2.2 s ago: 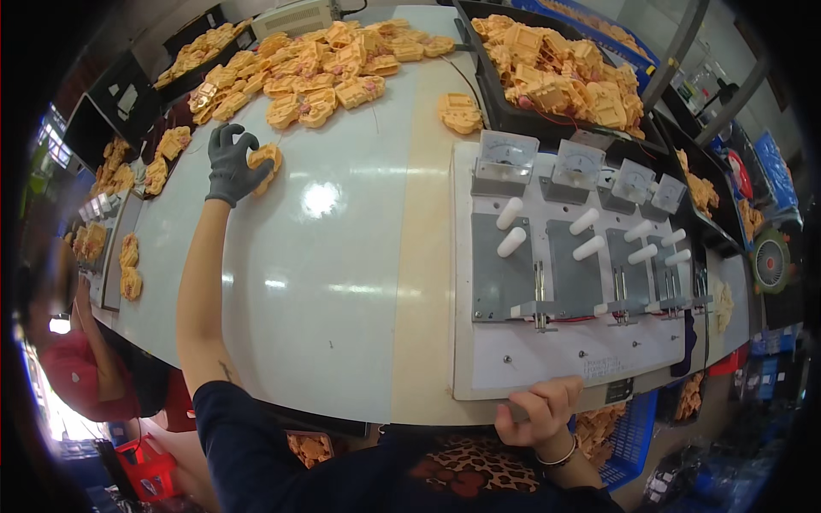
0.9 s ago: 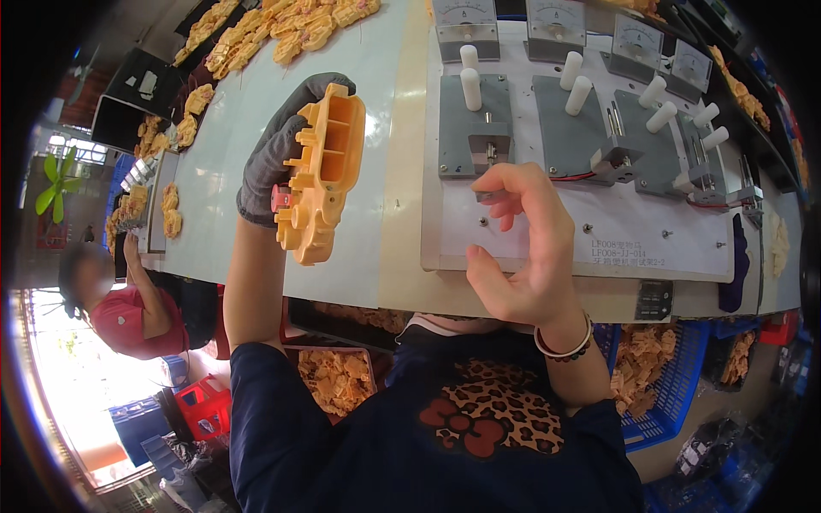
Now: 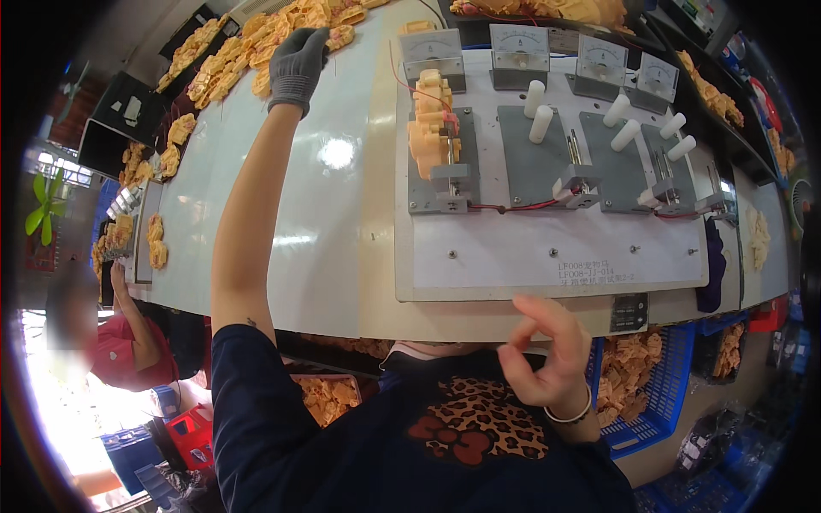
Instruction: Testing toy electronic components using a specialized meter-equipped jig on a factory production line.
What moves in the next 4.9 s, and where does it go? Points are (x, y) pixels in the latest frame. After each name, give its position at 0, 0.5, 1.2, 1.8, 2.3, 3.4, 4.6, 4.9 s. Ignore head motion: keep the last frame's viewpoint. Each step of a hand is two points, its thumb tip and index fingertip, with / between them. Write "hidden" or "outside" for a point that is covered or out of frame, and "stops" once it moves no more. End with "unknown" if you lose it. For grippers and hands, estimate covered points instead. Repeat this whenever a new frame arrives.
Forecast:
orange plastic toy gearbox: (336, 38) (316, 93) (329, 218) (466, 89) (510, 93) (548, 128) stops
orange plastic toy gearbox: (262, 83) (262, 83) (262, 83) (262, 83) (262, 83) (262, 83) (338, 137) (487, 59)
gray spring-loaded contact slider: (584, 198) (584, 198) (582, 196) (583, 230) (582, 227) (585, 198) stops
gray spring-loaded contact slider: (671, 201) (671, 201) (671, 201) (671, 201) (671, 201) (671, 201) (669, 214) (669, 234)
left hand: (323, 26)/(330, 36) (334, 89)/(301, 82) (350, 262)/(342, 152) (532, 132)/(515, 77) (506, 104)/(517, 90) (296, 92)/(265, 78) (266, 129)/(358, 109) (451, 53)/(441, 18)
right hand: (506, 344)/(512, 301) (580, 345)/(578, 340) (557, 236)/(586, 181) (560, 264)/(579, 217) (556, 267)/(574, 220) (546, 281)/(557, 251) (645, 236)/(673, 197) (646, 251)/(664, 218)

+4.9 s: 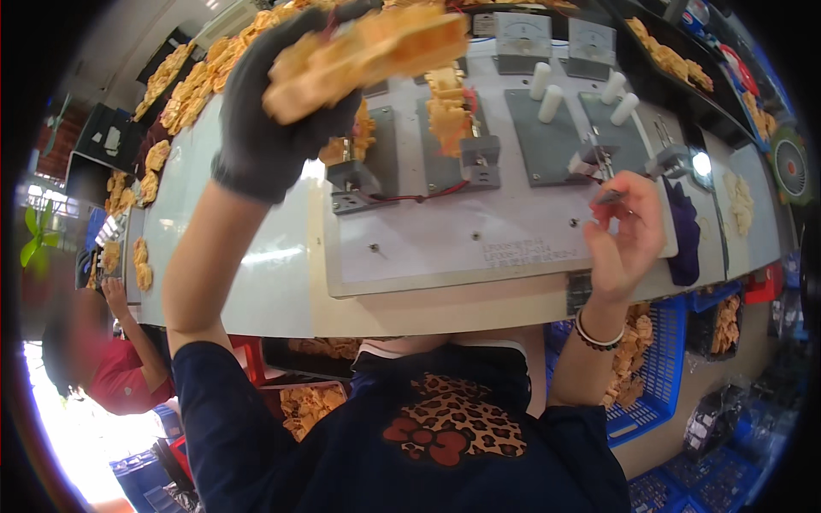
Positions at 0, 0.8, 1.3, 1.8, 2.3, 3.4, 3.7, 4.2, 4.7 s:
orange plastic toy gearbox: (366, 58) (570, 129) (557, 102) stops
orange plastic toy gearbox: hidden hidden (293, 12) (327, 56) (249, 98) (626, 50) (650, 103) (641, 105) (630, 108)
gray spring-loaded contact slider: (608, 199) (610, 198) (605, 166) stops
gray spring-loaded contact slider: (677, 167) (677, 167) (677, 167) (677, 167) (674, 174) (682, 194) (687, 196) (681, 183) (673, 169)
left hand: (322, 63)/(327, 30) (618, 124)/(603, 98) (319, 11)/(310, 3) (322, 39)/(314, 47) (208, 95)/(261, 86) (649, 20)/(631, 25) (649, 95)/(629, 75) (651, 143)/(668, 108) (385, 242)/(375, 239)
right hand: (591, 223)/(606, 184) (595, 228)/(614, 187) (582, 224)/(601, 193) (578, 224)/(590, 201) (651, 185)/(678, 164) (659, 210)/(675, 181) (661, 211)/(680, 183) (658, 195)/(686, 158) (649, 214)/(657, 226)

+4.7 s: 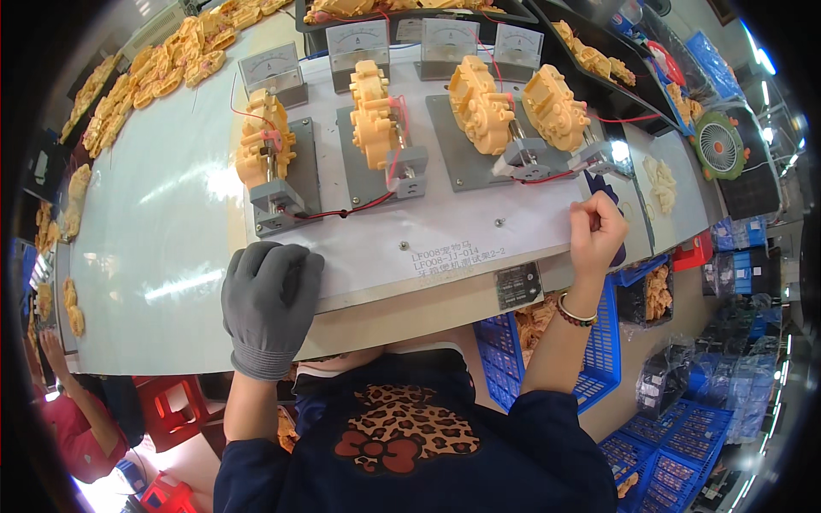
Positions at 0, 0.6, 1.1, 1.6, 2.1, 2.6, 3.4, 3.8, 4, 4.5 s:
left hand: (311, 262)/(301, 260) (409, 271)/(394, 235) (421, 266)/(411, 259) (309, 278)/(305, 265) (302, 268)/(298, 251) (409, 242)/(396, 237) (299, 272)/(294, 262) (306, 270)/(300, 263) (408, 254)/(398, 240) (356, 267)/(341, 248)
right hand: (573, 205)/(582, 216) (501, 229)/(515, 241) (500, 223)/(509, 228) (521, 223)/(538, 214) (515, 230)/(531, 217) (573, 213)/(586, 217) (510, 224)/(515, 212) (506, 227)/(509, 217) (507, 229)/(512, 221) (575, 212)/(581, 210)

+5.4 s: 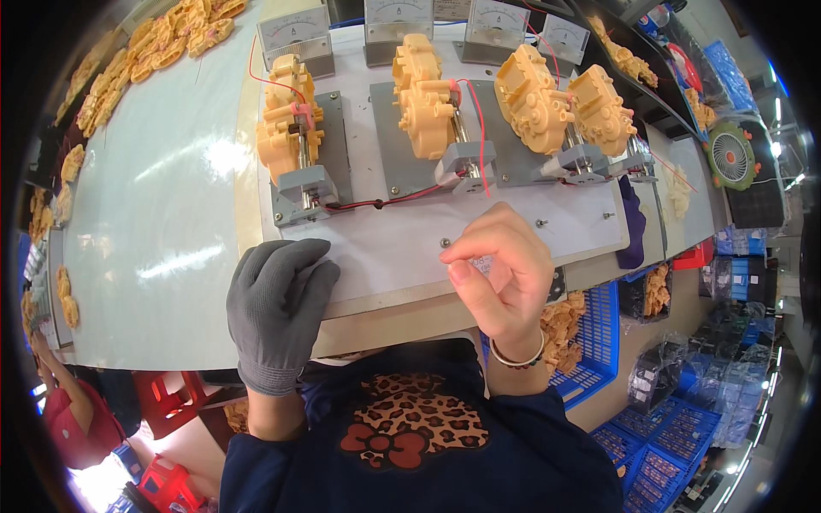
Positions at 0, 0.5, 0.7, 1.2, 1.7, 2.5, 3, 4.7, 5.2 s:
orange plastic toy gearbox: (289, 115) (289, 115) (289, 115) (289, 115) (289, 115) (289, 115) (289, 115) (257, 448) hidden
left hand: (321, 271)/(314, 250) (325, 258)/(316, 248) (325, 258)/(316, 248) (327, 258)/(316, 246) (327, 263)/(318, 248) (331, 259)/(321, 258) (325, 273)/(319, 263) (221, 429)/(230, 426) (275, 345)/(274, 338)
right hand: (453, 263)/(453, 258) (455, 266)/(454, 264) (497, 259)/(497, 257) (483, 233)/(488, 228) (474, 231)/(481, 225) (469, 229)/(478, 221) (480, 232)/(488, 229) (585, 344)/(630, 262) (535, 299)/(540, 269)

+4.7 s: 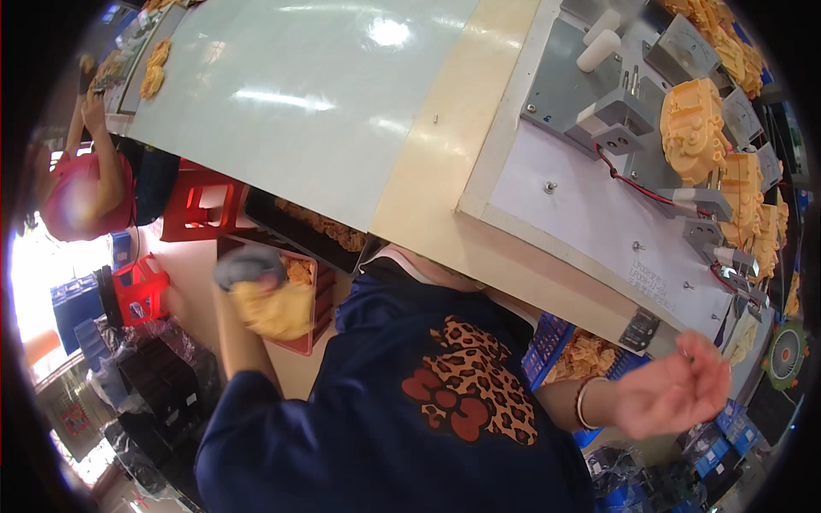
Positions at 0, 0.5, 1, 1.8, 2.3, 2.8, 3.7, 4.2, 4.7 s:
left hand: (249, 266)/(262, 268) (340, 218)/(343, 211) (546, 242)/(546, 224) (532, 208)/(536, 183) stops
right hand: (676, 400)/(730, 361) (655, 338)/(677, 318) (632, 246)/(643, 240) (627, 266)/(642, 254) (622, 257)/(641, 247) (624, 250)/(643, 239) (629, 251)/(640, 250) (623, 265)/(636, 259) (625, 262)/(638, 262)

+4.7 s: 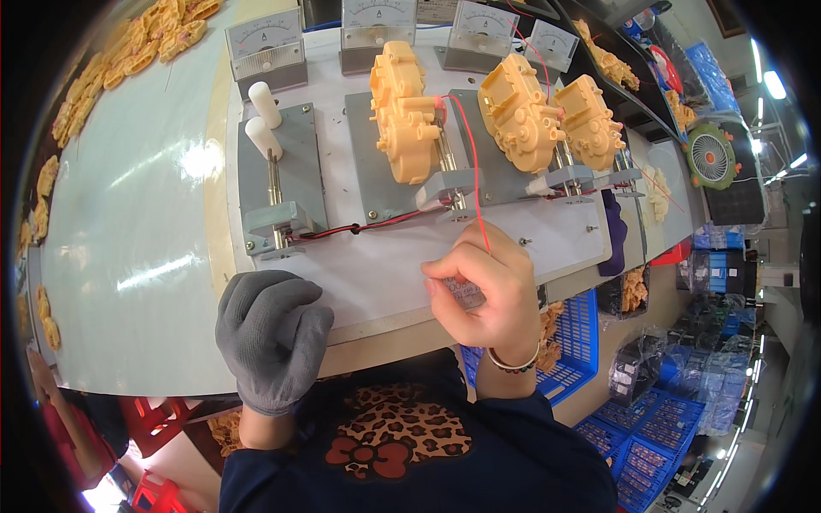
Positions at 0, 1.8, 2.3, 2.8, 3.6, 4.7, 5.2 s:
gray spring-loaded contact slider: (460, 213) (460, 213) (460, 213) (460, 213) (460, 213) (460, 213) (446, 254)

